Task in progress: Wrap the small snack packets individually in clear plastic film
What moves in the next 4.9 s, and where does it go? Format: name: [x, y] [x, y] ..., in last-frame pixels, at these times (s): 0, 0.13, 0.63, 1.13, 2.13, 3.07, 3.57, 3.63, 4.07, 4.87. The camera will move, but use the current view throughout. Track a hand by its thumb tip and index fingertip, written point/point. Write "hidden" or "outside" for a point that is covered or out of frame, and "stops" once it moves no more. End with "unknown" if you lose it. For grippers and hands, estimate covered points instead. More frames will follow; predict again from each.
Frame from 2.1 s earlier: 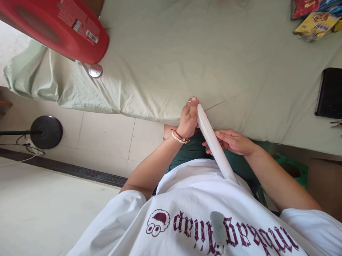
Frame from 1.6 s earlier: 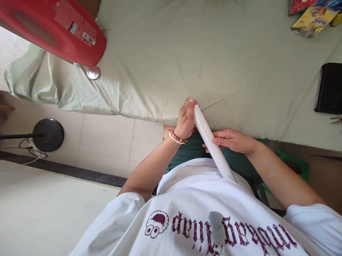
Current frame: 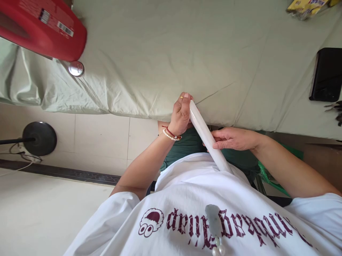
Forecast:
roll of clear plastic film: [209, 139] [209, 139] [209, 138] [208, 138] [209, 138] [202, 114] [196, 110] [195, 108] [189, 95] [192, 110]
left hand: [186, 89]/[192, 102] [185, 88]/[193, 101] [189, 91]/[194, 101] [190, 91]/[192, 100] [195, 92]/[194, 105] [173, 47]/[181, 72] [168, 39]/[178, 63] [167, 39]/[177, 62] unknown
right hand: [212, 148]/[207, 148] [214, 147]/[205, 147] [206, 153]/[210, 148] [215, 150]/[203, 145] [216, 164]/[219, 160] [218, 139]/[207, 141] [211, 132]/[201, 132] [211, 135]/[201, 130] [201, 143]/[199, 132] [202, 144]/[195, 145]

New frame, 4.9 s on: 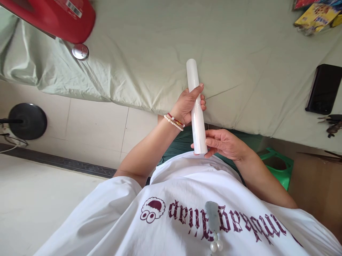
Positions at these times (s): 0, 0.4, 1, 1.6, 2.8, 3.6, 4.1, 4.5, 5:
roll of clear plastic film: [197, 107] [196, 107] [194, 107] [193, 103] [209, 112] [219, 109] [222, 108] [216, 109] [211, 111]
left hand: [206, 78]/[199, 88] [204, 77]/[199, 89] [195, 81]/[197, 87] [205, 88]/[199, 91] [224, 97]/[217, 98] [220, 96]/[217, 98] [220, 104]/[226, 103] [217, 102]/[206, 105] [211, 101]/[203, 105]
right hand: [204, 141]/[195, 142] [194, 149]/[197, 143] [200, 147]/[189, 146] [187, 149]/[193, 148] [206, 161]/[198, 162] [227, 134]/[213, 141] [234, 132]/[215, 147] [217, 137]/[216, 139] [211, 136]/[213, 139]

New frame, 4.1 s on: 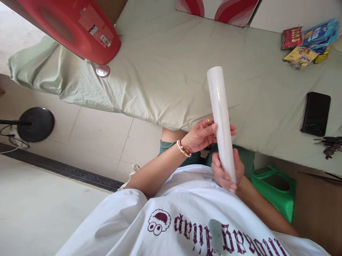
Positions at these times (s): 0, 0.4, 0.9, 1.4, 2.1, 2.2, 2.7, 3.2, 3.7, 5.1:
roll of clear plastic film: [223, 126] [217, 127] [212, 128] [211, 127] [220, 144] [221, 145] [222, 153] [220, 152] [214, 145] [213, 148]
left hand: [220, 124]/[226, 122] [218, 121]/[208, 122] [213, 120]/[205, 122] [211, 121]/[206, 122] [207, 113]/[204, 120] [207, 114]/[203, 122] [206, 118]/[206, 113] [205, 115]/[202, 115] [202, 106]/[197, 114] [201, 117]/[193, 108]
right hand: [233, 148]/[216, 162] [217, 152]/[216, 154] [212, 151]/[214, 154] [213, 152]/[214, 155] [222, 169]/[225, 168] [224, 170]/[226, 169] [233, 179]/[227, 180] [228, 175]/[226, 177] [222, 164]/[227, 166] [220, 165]/[223, 171]

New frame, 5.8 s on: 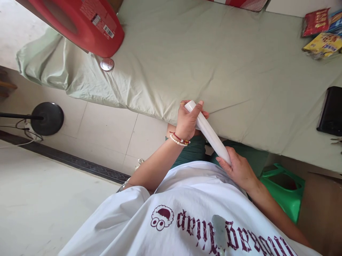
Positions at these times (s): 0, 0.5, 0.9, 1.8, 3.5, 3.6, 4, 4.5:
left hand: [205, 100]/[193, 103] [204, 110]/[191, 105] [188, 88]/[190, 100] [198, 90]/[203, 104] [199, 98]/[206, 107] [199, 99]/[206, 107] unknown
right hand: [219, 158]/[221, 154] [219, 157]/[221, 153] [215, 155]/[218, 148] [206, 113]/[207, 114] [214, 120]/[213, 123] [214, 120]/[214, 123] [220, 114]/[220, 118] [215, 124]/[216, 127]

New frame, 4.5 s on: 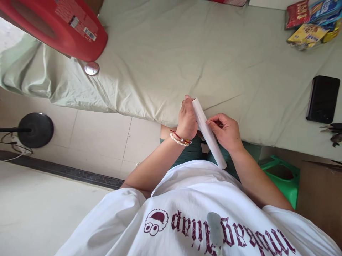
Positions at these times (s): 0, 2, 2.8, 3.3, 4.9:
roll of clear plastic film: [209, 134] [206, 133] [204, 136] [205, 136] [207, 144]
right hand: [207, 121]/[208, 124] [218, 127]/[216, 131] [219, 139]/[219, 145] [223, 152]/[225, 159] [212, 122]/[210, 131]

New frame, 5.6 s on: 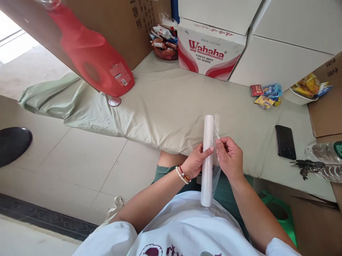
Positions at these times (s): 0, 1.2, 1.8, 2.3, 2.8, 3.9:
roll of clear plastic film: [208, 161] [190, 118] [180, 111] [176, 108] [172, 108] [172, 108]
left hand: [215, 146]/[213, 148] [198, 110]/[192, 111] unknown
right hand: [217, 140]/[217, 146] [244, 100]/[243, 107] [235, 106]/[234, 113] [232, 109]/[232, 115] [232, 111]/[232, 116] unknown

